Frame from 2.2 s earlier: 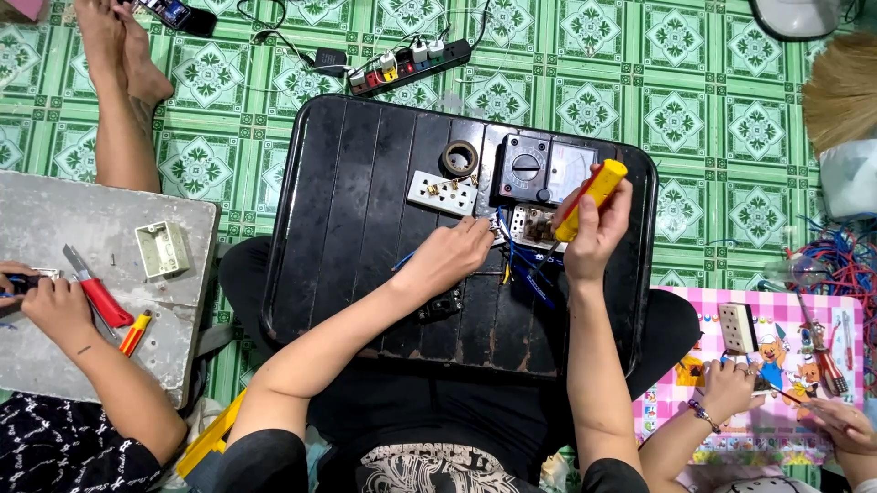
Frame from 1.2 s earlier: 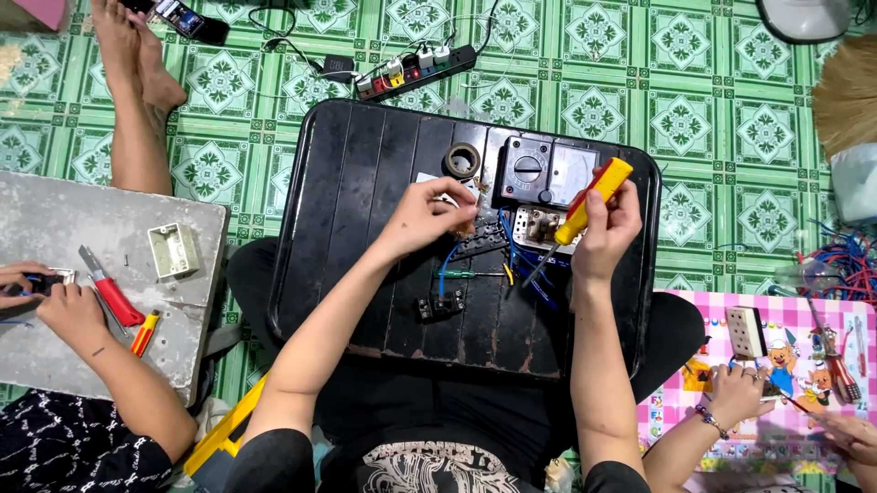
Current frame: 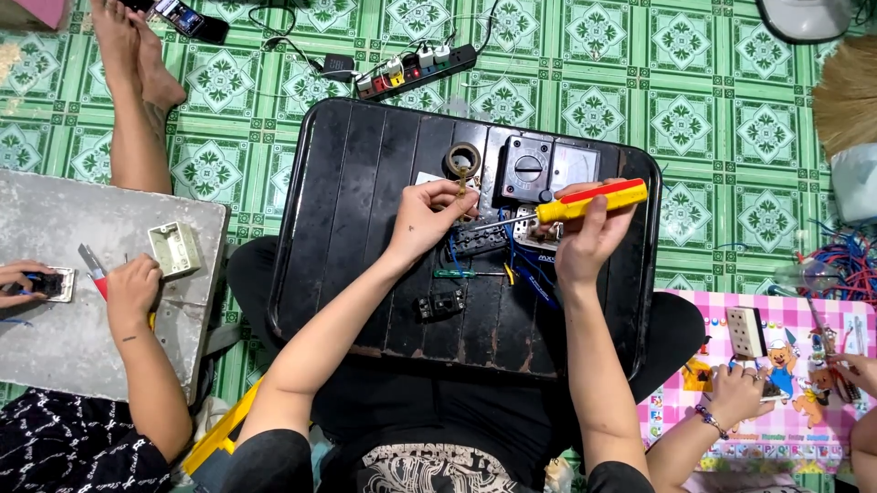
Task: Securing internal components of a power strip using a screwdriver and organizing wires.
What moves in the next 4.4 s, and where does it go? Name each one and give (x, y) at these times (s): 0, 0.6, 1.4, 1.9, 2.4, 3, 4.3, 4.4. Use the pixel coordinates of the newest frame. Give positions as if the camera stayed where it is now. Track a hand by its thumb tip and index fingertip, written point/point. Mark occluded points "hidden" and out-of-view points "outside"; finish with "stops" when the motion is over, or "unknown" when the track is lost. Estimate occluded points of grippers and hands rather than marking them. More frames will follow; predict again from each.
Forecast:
brass contact strip: (463, 193) (459, 194) (456, 191) (459, 195) (466, 189) (468, 192) (453, 163) (458, 166)
short blue wire: (454, 249) (468, 248) (469, 239) (475, 237) (483, 232) (482, 230) (476, 223) (478, 223)
left hand: (478, 197)/(476, 192) (473, 200)/(473, 191) (473, 201)/(472, 193) (478, 222)/(474, 190) (484, 209)/(475, 179) (478, 203)/(473, 187) (464, 189)/(463, 179) (469, 189)/(466, 178)
right hand: (612, 195)/(610, 180) (604, 201)/(615, 184) (591, 219)/(609, 199) (606, 228)/(622, 197) (619, 198)/(631, 182) (613, 204)/(630, 187) (565, 221)/(594, 206) (559, 217)/(594, 189)

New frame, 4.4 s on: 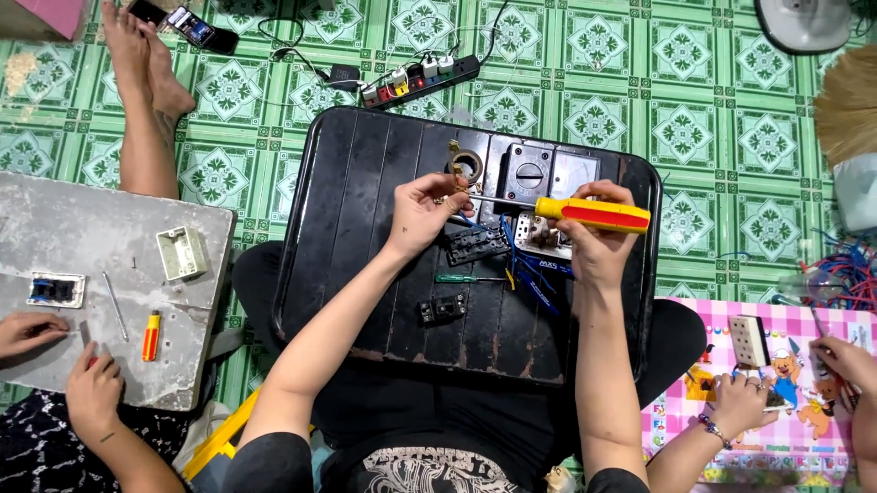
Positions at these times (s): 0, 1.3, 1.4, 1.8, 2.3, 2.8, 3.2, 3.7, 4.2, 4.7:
large yellow and red screwdriver: (573, 211) (595, 200) (597, 209) (594, 207) (594, 214) (596, 221) (593, 229) (595, 217) (593, 222) (606, 217)
brass contact strip: (458, 170) (476, 193) (476, 190) (476, 189) (474, 191) (477, 191) (477, 188) (479, 188) (478, 187) (473, 179)
short blue wire: (478, 226) (494, 238) (494, 237) (493, 235) stops
left hand: (469, 192)/(466, 182) (488, 210)/(483, 196) (487, 209)/(482, 195) (486, 206)/(482, 193) (482, 205)/(478, 190) (487, 212)/(482, 197) (484, 211)/(481, 197) (485, 212)/(481, 196) (481, 213)/(479, 199) (479, 203)/(479, 191)
right hand: (558, 218)/(593, 191) (529, 206)/(560, 178) (531, 207)/(564, 179) (532, 209)/(584, 171) (530, 212)/(590, 163) (531, 218)/(562, 186) (528, 225)/(561, 186) (534, 218)/(571, 180) (528, 222)/(561, 178) (547, 215)/(579, 181)

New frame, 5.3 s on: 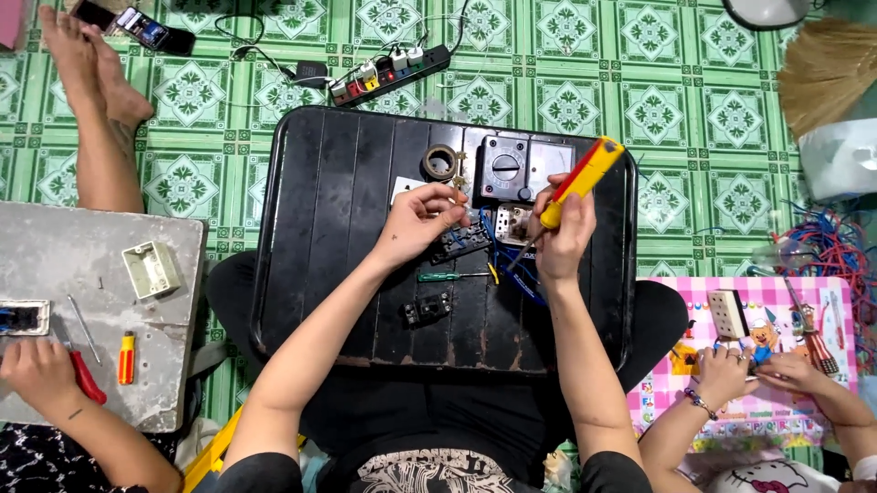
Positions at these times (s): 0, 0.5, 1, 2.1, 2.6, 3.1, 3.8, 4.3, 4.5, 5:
large yellow and red screwdriver: (573, 193) (595, 202) (541, 197) (501, 207) (550, 190) (490, 207) (519, 197) (592, 182) (606, 194) (590, 212)
brass contact strip: (459, 181) (465, 181) (466, 176) (455, 171) (475, 185) (419, 154) (434, 162) (469, 222) (470, 231) (467, 234)
short blue wire: (473, 227) (473, 228) (475, 226) (468, 232) (474, 254) (459, 223) hidden hidden hidden hidden
left hand: (464, 208)/(466, 197) (464, 208)/(470, 198) (458, 202)/(467, 194) (439, 188)/(457, 180) (453, 196)/(469, 182) (399, 167)/(417, 151) (410, 175)/(432, 162) (447, 216)/(465, 223) (444, 220)/(457, 234) (443, 222)/(454, 238)
right hand: (579, 193)/(554, 179) (613, 207)/(587, 180) (504, 200)/(520, 200) (473, 243)/(485, 216) (510, 196)/(526, 189) (468, 234)/(484, 212) (500, 221)/(523, 201) (582, 190)/(595, 186) (592, 203)/(614, 196) (584, 199)/(609, 194)

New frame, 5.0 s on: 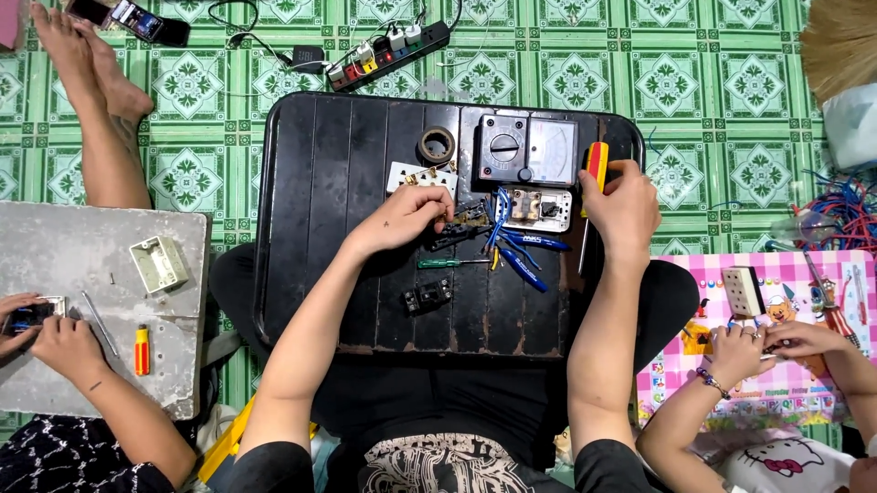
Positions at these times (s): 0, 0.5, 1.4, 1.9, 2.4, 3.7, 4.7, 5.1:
brass contact strip: (463, 220) (464, 219) (459, 231) (458, 233) (459, 233) (460, 232) (477, 203) (472, 196)
black plastic socket base: (458, 230) (459, 227) (460, 224) (460, 225) (458, 224) (459, 227) (478, 193) (477, 184)
left hand: (438, 208)/(450, 225) (443, 213)/(452, 223) (440, 244)/(439, 235) (435, 247)/(433, 239) (433, 247)/(434, 242) (441, 250)/(439, 239) (465, 218)/(445, 147) (461, 194)/(453, 148)
right hand: (585, 179)/(612, 172) (489, 217)/(488, 211) (484, 226)/(485, 222) (485, 230)/(485, 226) (482, 231)/(483, 227) (478, 239)/(473, 215) (490, 214)/(500, 178) (469, 214)/(520, 136)

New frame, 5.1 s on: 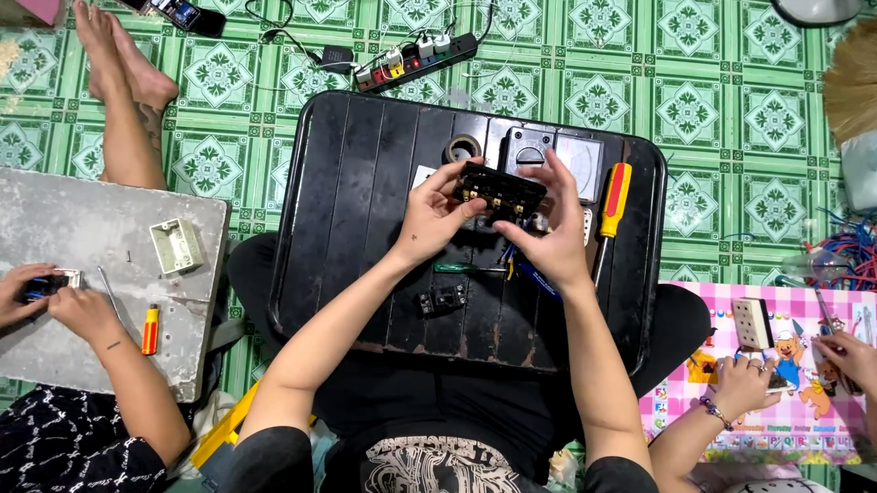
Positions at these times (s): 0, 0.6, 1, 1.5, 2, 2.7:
left hand: (485, 201)/(481, 156) (484, 211)/(486, 160) (486, 211)/(492, 172) (485, 213)/(491, 171) (489, 213)/(490, 176) (481, 200)/(484, 162)
right hand: (491, 222)/(548, 149) (503, 215)/(530, 180) (503, 220)/(530, 185) (503, 220)/(530, 189) (505, 218)/(526, 189) (519, 212)/(527, 179)

